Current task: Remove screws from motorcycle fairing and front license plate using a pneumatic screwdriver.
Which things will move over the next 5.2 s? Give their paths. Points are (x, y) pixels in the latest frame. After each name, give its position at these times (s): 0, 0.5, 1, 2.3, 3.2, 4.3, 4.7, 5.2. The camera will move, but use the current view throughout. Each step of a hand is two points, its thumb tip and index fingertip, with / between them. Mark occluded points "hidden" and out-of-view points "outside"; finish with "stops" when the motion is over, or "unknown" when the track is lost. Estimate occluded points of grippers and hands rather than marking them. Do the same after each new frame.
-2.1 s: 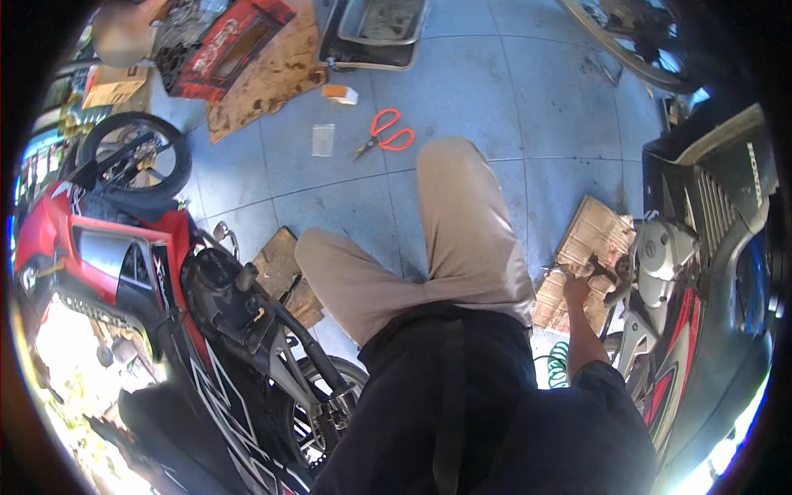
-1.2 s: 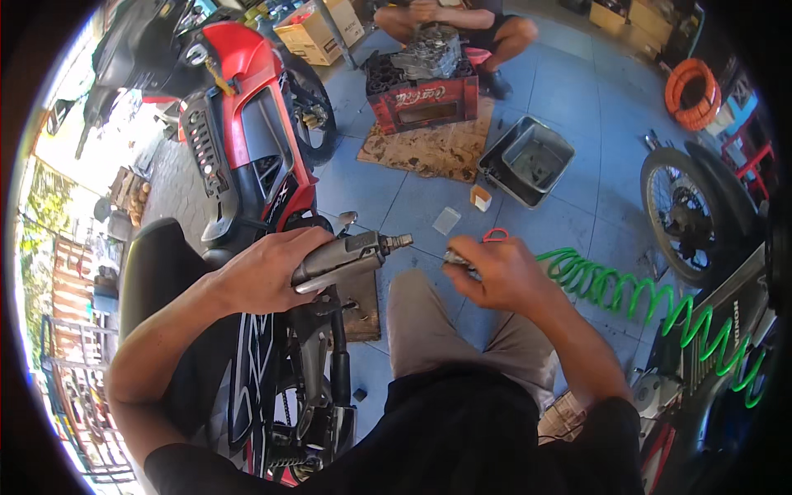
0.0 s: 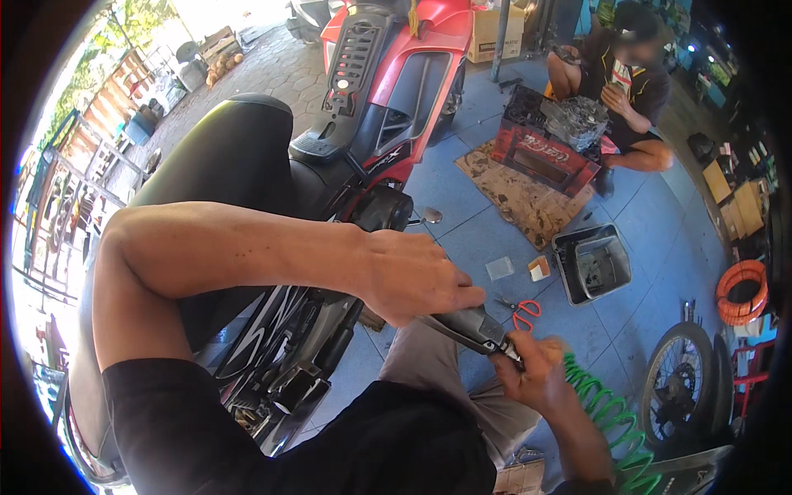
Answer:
silver pneumatic screwdriver: (468, 325) (458, 295) (473, 252) (447, 290) (433, 283) (438, 228) (415, 208) (407, 205)
green coiled air hose: (611, 421) (626, 426) (649, 395) (613, 302) (617, 331) (628, 315) hidden hidden
left hand: (410, 308)/(454, 293) (449, 266)/(473, 253) (419, 120)/(425, 100) (423, 260)/(431, 272) (425, 254)/(427, 264) (401, 209)/(417, 204) (379, 198)/(386, 188) (372, 195)/(372, 186)
right hand: (491, 355)/(506, 339) (434, 311)/(459, 256) (474, 269)/(480, 282) (469, 312)/(481, 307) (458, 310)/(471, 310) (445, 242)/(445, 217) (424, 221)/(427, 202) (416, 218)/(423, 205)

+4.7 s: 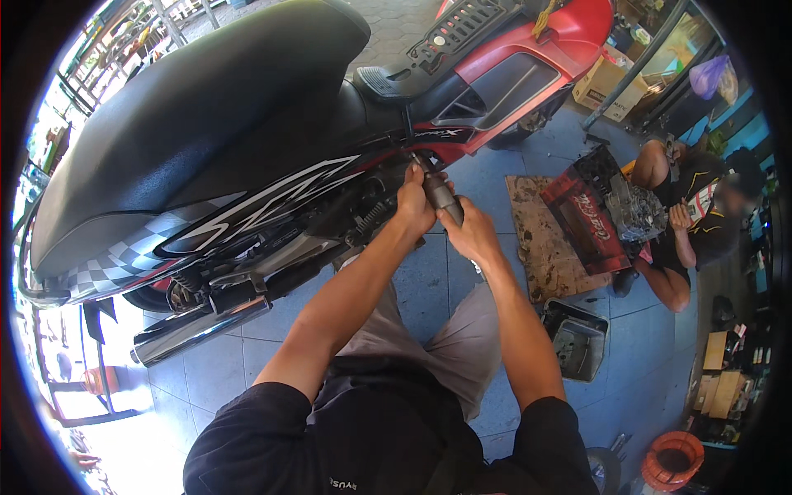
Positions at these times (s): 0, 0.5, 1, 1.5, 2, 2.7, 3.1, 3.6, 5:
silver pneumatic screwdriver: (441, 196) (435, 188) (434, 191) (433, 192) (450, 211) (467, 196) stops
green coiled air hose: hidden hidden hidden (557, 434) (548, 436) (530, 383) (530, 376) (535, 370) (539, 367)
left hand: (414, 166)/(426, 162) (410, 160)/(415, 152) (396, 156)/(410, 149) (385, 149)/(397, 145) (377, 146)/(386, 142) (333, 88)/(335, 97) outside/(165, 8) (224, 12)/(205, 15) (467, 198)/(467, 199)
right hand: (442, 212)/(456, 197) (436, 205)/(450, 197) (434, 206)/(448, 199) (430, 209)/(448, 199) (451, 230)/(463, 219) (466, 209)/(472, 205) (463, 207)/(469, 203) (464, 211)/(470, 206) (467, 209)/(476, 201)

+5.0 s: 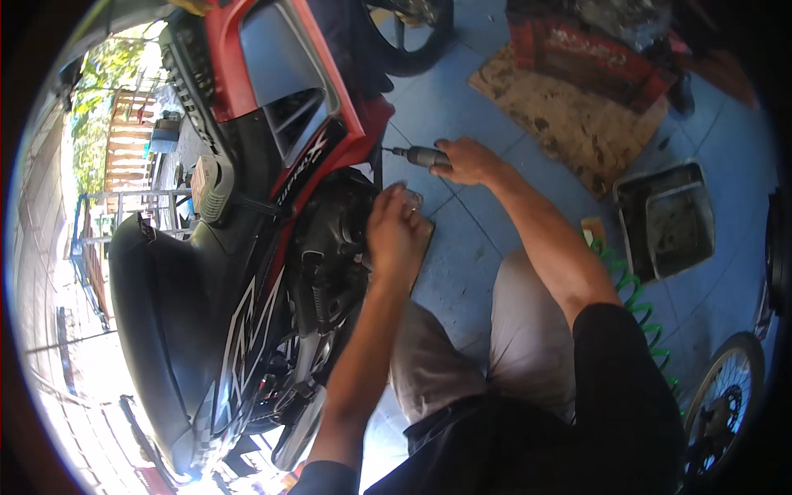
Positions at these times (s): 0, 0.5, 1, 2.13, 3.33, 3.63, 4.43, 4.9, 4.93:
silver pneumatic screwdriver: (424, 156) (445, 153) (488, 158) (324, 124) (603, 454) (566, 434) (527, 401) (527, 385) (526, 384)
green coiled air hose: (636, 303) (641, 278) hidden (692, 429) hidden outside outside outside outside
left hand: (399, 188)/(406, 183) (423, 154)/(408, 148) (393, 135)/(399, 136) (308, 112)/(315, 94) (317, 79)/(322, 70) (340, 82)/(339, 78) (318, 83)/(327, 79) (312, 86)/(320, 83) (311, 86)/(319, 83)
right hand: (437, 171)/(442, 150) (451, 168)/(450, 138) (496, 176)/(502, 145) (333, 146)/(349, 86) (567, 478)/(626, 452) (525, 451)/(582, 423) (495, 426)/(557, 397) (505, 417)/(552, 384) (504, 416)/(551, 383)

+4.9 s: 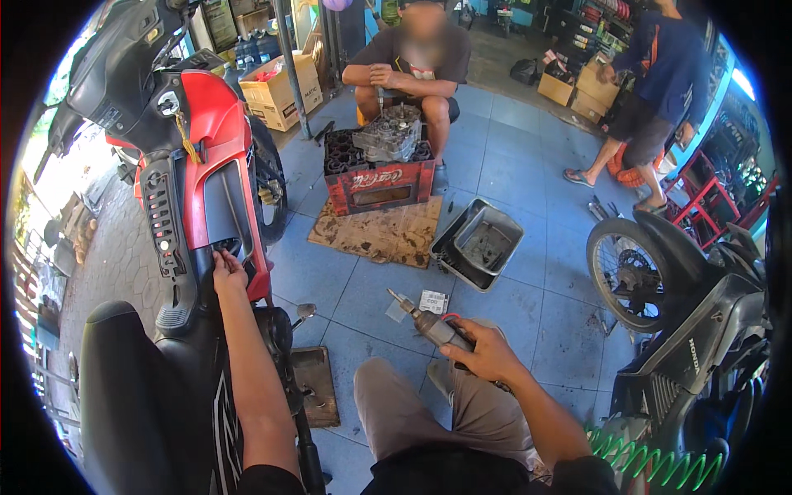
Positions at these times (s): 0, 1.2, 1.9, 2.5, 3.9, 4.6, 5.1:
silver pneumatic screwdriver: (437, 329) (439, 325) (286, 261) (245, 248) (253, 225) (185, 132) (179, 130)
green coiled air hose: (652, 463) (656, 465) (620, 324) (546, 242) (556, 256) (508, 265) (487, 281)
left hand: (213, 253)/(218, 251) (214, 252)/(219, 249) (231, 264)/(236, 256) (214, 249)/(215, 243) (211, 248)/(216, 246) (166, 96)/(171, 95) (178, 93)/(175, 90)
right hand: (443, 351)/(452, 324) (446, 345)/(451, 323) (294, 275)/(301, 247) (253, 259)/(264, 239) (261, 237)/(274, 220) (184, 134)/(187, 157) (176, 133)/(182, 153)

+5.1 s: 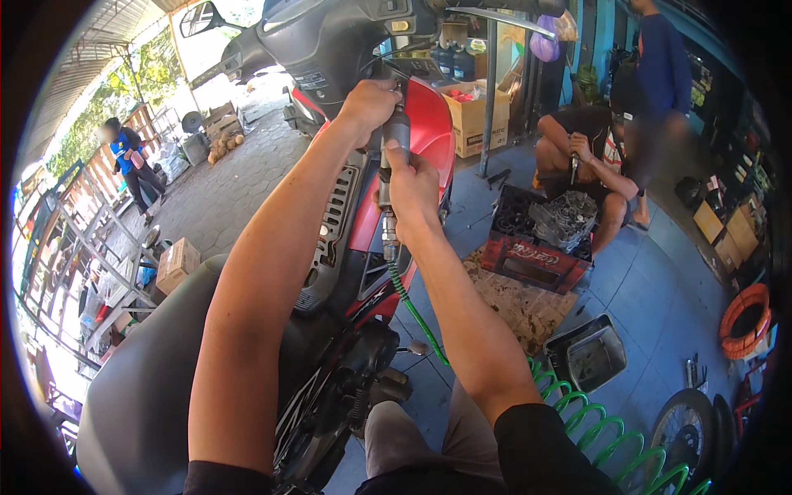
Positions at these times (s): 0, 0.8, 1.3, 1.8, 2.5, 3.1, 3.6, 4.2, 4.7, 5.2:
silver pneumatic screwdriver: (395, 139) (381, 121) (381, 131) (391, 149) (460, 328) (461, 347) (473, 337) (444, 331) (449, 338) (443, 343)
green coiled air hose: (594, 431) (572, 438) (574, 433) (569, 448) outside (515, 461) (541, 461) (545, 456) (545, 449) (522, 459)
left hand: (397, 92)/(392, 85) (385, 88)/(390, 88) (395, 86)/(390, 85) (391, 78)/(372, 80) (380, 75)/(379, 80) (385, 93)/(380, 103) (379, 331)/(395, 339) (369, 331)/(367, 325) (349, 340)/(354, 334) (375, 366)/(388, 373)
right hand: (392, 141)/(388, 162) (377, 125)/(360, 145) (375, 134)/(363, 154) (384, 157)/(379, 170) (457, 338)/(455, 341) (469, 360)/(467, 358) (479, 346)/(478, 348) (449, 344)/(453, 334) (450, 349)/(458, 338) (442, 352)/(448, 353)

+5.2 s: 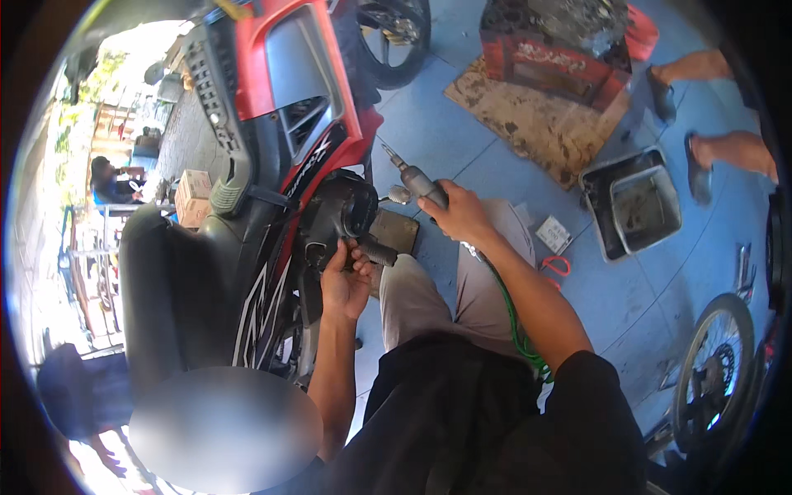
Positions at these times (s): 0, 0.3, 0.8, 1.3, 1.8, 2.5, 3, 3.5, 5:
silver pneumatic screwdriver: (423, 187) (419, 184) (426, 179) (387, 12) outside outside outside outside outside
green coiled air hose: (532, 350) (527, 347) (531, 340) (620, 262) (721, 92) (719, 122) (722, 127) (709, 88) (744, 184)
left hand: (336, 238)/(351, 244) (351, 247)/(365, 253) (338, 231)/(357, 242) (273, 117)/(294, 124) (201, 36)/(188, 45) (199, 37)/(187, 43) (199, 35)/(187, 42) (200, 34)/(188, 41) (276, 1)/(266, 15)
right hand: (421, 201)/(437, 198) (420, 202)/(436, 195) (425, 197)/(436, 189) (389, 42)/outside outside outside outside outside outside

